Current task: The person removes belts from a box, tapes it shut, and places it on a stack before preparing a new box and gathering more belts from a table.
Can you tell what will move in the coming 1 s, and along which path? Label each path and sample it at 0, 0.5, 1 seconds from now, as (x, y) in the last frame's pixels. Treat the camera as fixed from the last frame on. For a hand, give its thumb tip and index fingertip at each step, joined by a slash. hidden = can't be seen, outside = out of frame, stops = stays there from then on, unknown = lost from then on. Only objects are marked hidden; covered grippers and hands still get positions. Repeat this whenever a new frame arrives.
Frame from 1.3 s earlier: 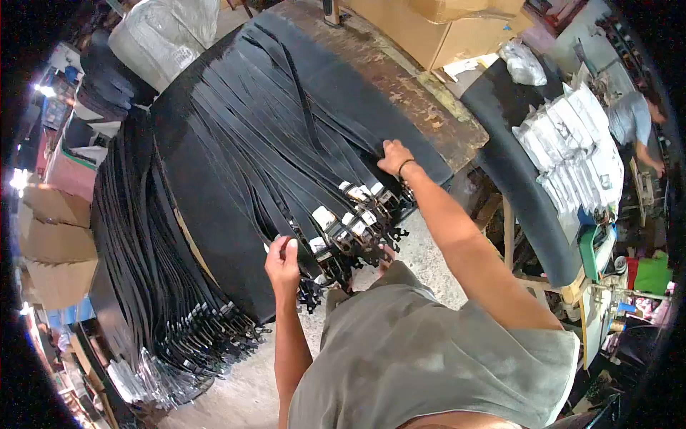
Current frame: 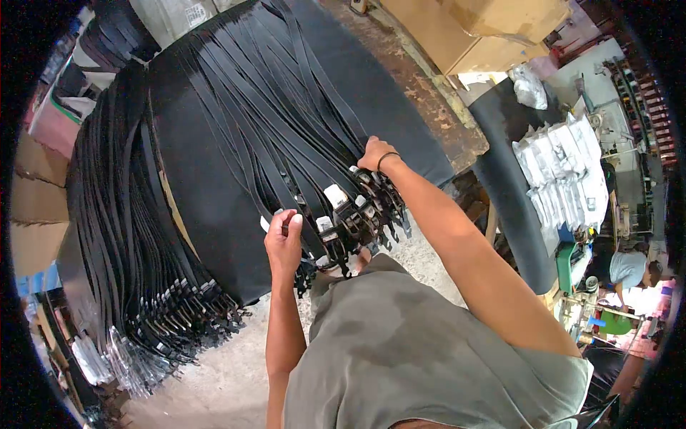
left hand: (297, 216)/(294, 212) (271, 229)/(271, 226) (263, 235)/(264, 232)
right hand: (359, 165)/(374, 149) (370, 154)/(377, 138) (376, 156)/(387, 141)

